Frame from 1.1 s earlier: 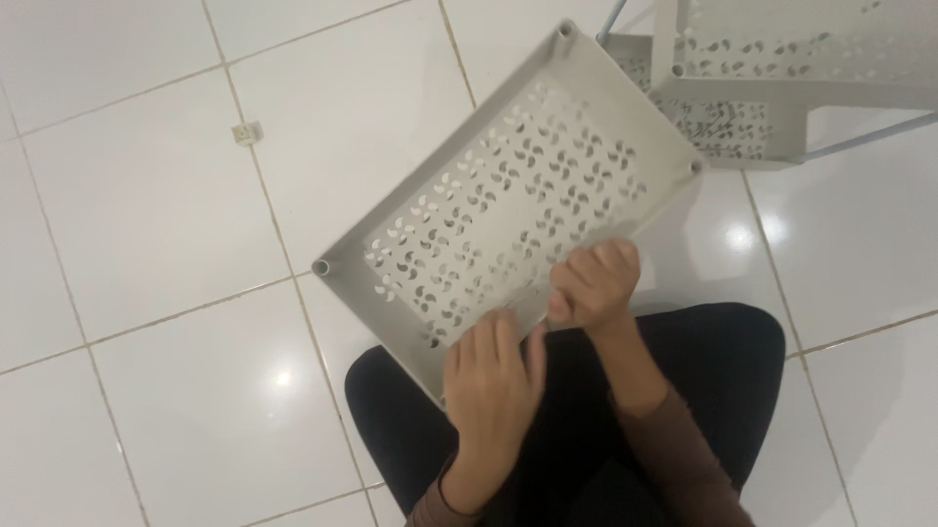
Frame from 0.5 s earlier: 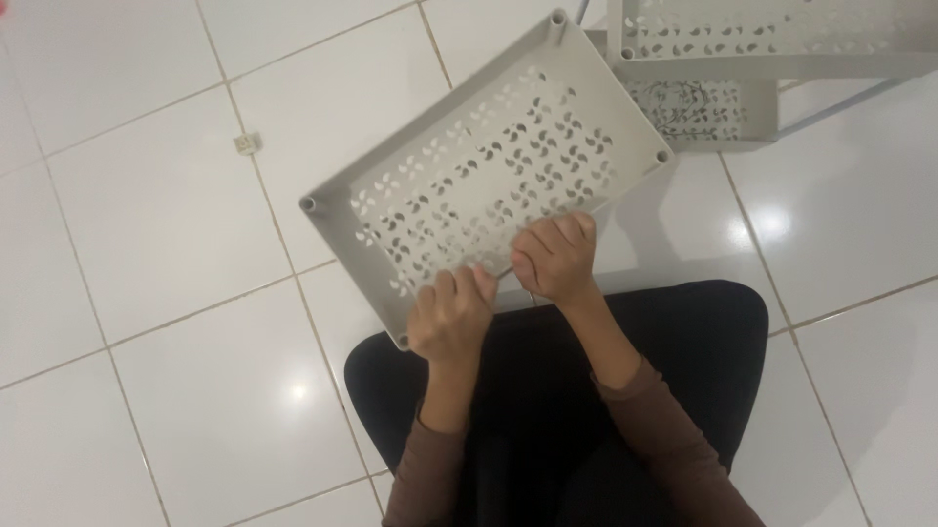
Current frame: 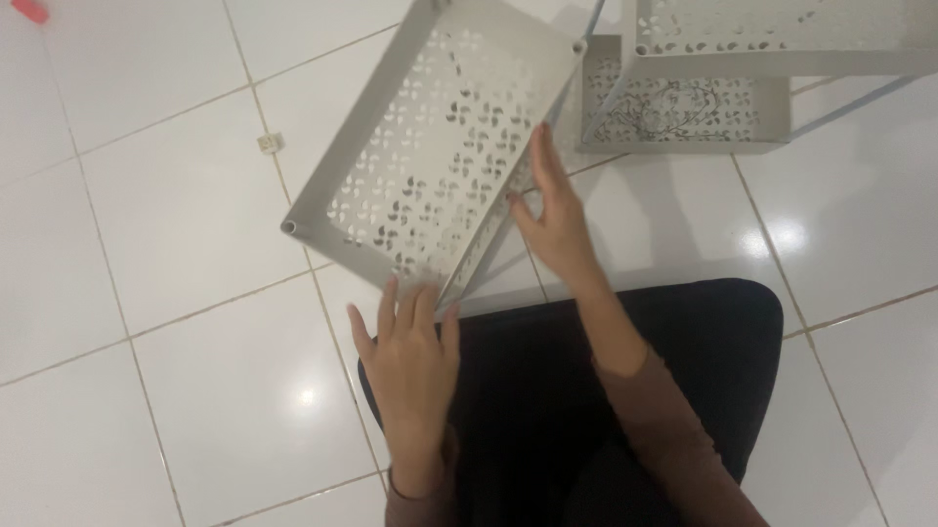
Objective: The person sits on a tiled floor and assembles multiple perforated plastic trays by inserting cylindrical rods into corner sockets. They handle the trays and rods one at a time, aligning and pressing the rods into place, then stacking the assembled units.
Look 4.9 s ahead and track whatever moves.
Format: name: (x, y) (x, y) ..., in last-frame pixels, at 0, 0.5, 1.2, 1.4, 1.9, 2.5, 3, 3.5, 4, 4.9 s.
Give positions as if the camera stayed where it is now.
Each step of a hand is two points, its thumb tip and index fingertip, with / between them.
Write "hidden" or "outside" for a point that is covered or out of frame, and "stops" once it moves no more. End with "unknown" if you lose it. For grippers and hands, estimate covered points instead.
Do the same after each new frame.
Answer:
gray perforated two-tier tray rack: (432, 146) (457, 153) (455, 301) (455, 301) (455, 301) (455, 301) (487, 205) (470, 219) (477, 230) (551, 247)
gray perforated two-tier tray rack: (784, 18) (784, 18) (784, 18) (784, 18) (722, 145) (701, 203) (711, 150) (726, 155) (798, 173) outside
left hand: (451, 305)/(434, 290) (494, 301)/(493, 292) (632, 300)/(616, 258) (690, 290)/(674, 248) (644, 244)/(661, 231) (585, 256)/(589, 239) (578, 340)/(580, 303) (570, 355)/(582, 323) (598, 364)/(580, 320) outside
right hand: (506, 193)/(542, 121) (553, 205)/(559, 135) (631, 217)/(621, 181) (703, 227)/(705, 196) (750, 239)/(771, 219) (669, 382)/(668, 301) (622, 341)/(607, 295) (644, 345)/(605, 307) (623, 385)/(614, 342) (613, 335)/(605, 296)

